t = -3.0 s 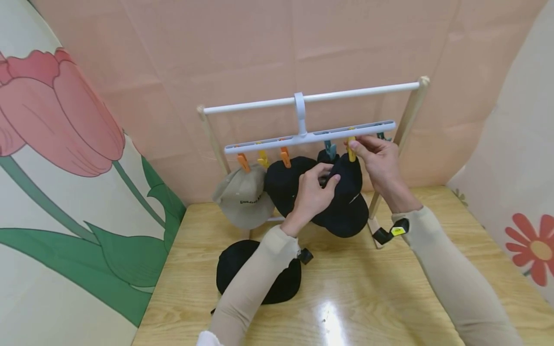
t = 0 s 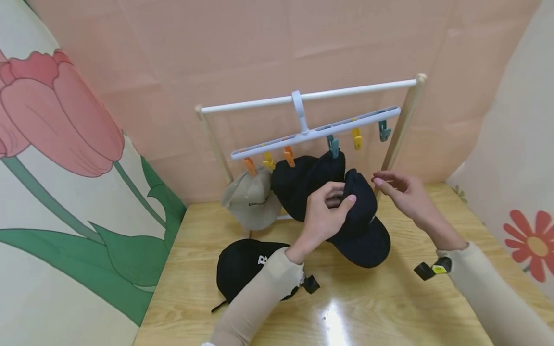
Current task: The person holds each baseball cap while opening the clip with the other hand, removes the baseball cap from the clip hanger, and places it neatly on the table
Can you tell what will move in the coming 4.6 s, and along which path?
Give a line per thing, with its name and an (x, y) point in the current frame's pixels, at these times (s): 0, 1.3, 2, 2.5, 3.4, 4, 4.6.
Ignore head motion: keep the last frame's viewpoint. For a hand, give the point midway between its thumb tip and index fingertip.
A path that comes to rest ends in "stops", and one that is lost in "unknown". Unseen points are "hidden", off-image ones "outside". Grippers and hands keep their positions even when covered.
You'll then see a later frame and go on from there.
navy baseball cap with white logo: (361, 221) (366, 232) (378, 237) (372, 242) (347, 241) (341, 237) (325, 237)
left hand: (363, 193) (370, 205) (370, 210) (358, 215) (325, 214) (315, 210) (300, 212)
right hand: (386, 179) (403, 243) (413, 230) (408, 230) (394, 232) (389, 224) (376, 228)

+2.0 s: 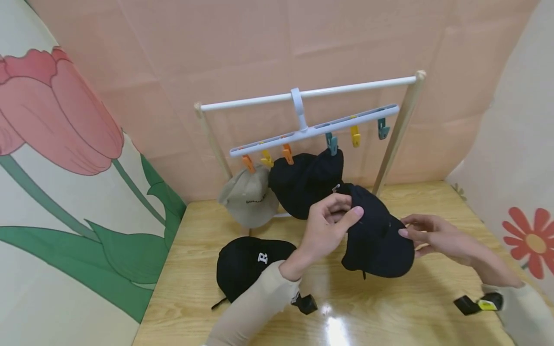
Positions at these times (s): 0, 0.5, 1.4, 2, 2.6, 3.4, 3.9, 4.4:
navy baseball cap with white logo: (376, 235) (370, 240) (345, 239) (340, 235) (323, 235) (299, 244) (290, 246) (285, 249)
left hand: (369, 208) (356, 213) (324, 212) (313, 208) (299, 210) (274, 220) (266, 223) (262, 229)
right hand: (410, 228) (406, 228) (392, 230) (387, 222) (374, 226) (352, 236) (341, 238) (335, 240)

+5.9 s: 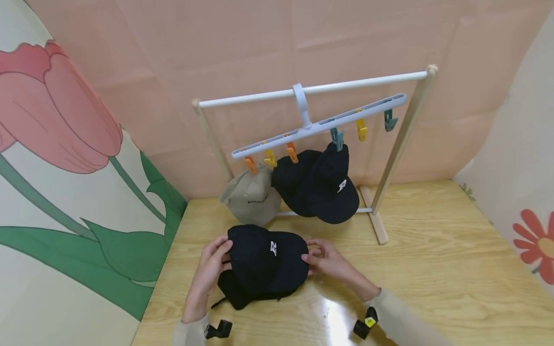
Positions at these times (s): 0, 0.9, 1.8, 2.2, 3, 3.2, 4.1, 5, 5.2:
navy baseball cap with white logo: (266, 259) (266, 263) (273, 263) (271, 264) (272, 274) stops
left hand: (245, 242) (247, 249) (248, 248) (245, 246) (240, 240) (238, 234) (261, 211) (291, 193) (297, 189)
right hand: (313, 251) (310, 255) (316, 260) (315, 258) (325, 237) (332, 228) (353, 194) (366, 165) (365, 157)

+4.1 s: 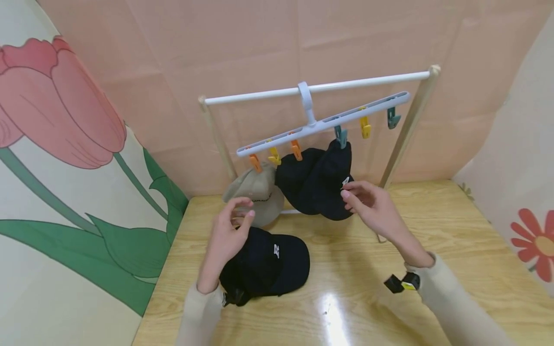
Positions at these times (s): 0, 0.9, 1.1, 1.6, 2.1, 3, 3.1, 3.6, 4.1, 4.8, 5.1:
left hand: (263, 207) (293, 190) (299, 186) (312, 177) (327, 167) (338, 158) (339, 156) stops
right hand: (354, 193) (368, 164) (367, 157) (362, 147) (357, 139) (351, 129) stops

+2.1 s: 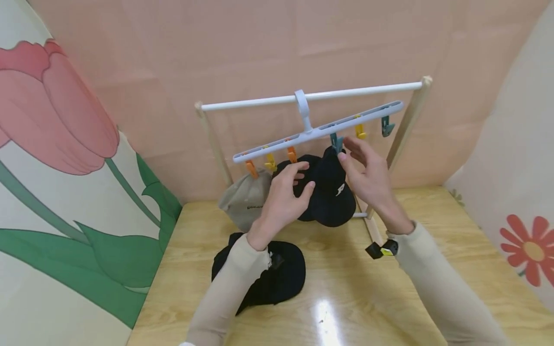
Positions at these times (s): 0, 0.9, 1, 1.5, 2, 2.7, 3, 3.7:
left hand: (323, 173) (334, 164) (335, 162) stops
right hand: (353, 145) (347, 136) (346, 136) (345, 137) (347, 138) (346, 135) stops

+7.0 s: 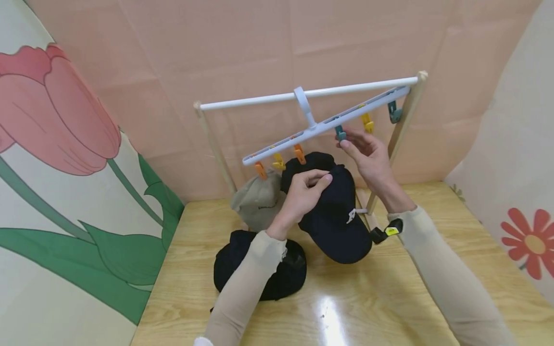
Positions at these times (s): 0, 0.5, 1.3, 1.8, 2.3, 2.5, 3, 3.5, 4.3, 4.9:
navy baseball cap with white logo: (338, 215) (342, 218) (348, 217) (351, 215) (352, 214) (353, 215) (355, 215) (360, 220) (361, 226) (352, 229)
left hand: (343, 175) (344, 178) (346, 177) (346, 177) (350, 177) (350, 177) (352, 178) (351, 186) (343, 194) (331, 200)
right hand: (352, 137) (360, 152) (385, 173) (401, 185) (404, 204) (401, 212) (396, 222) (404, 218) (407, 221) (400, 222)

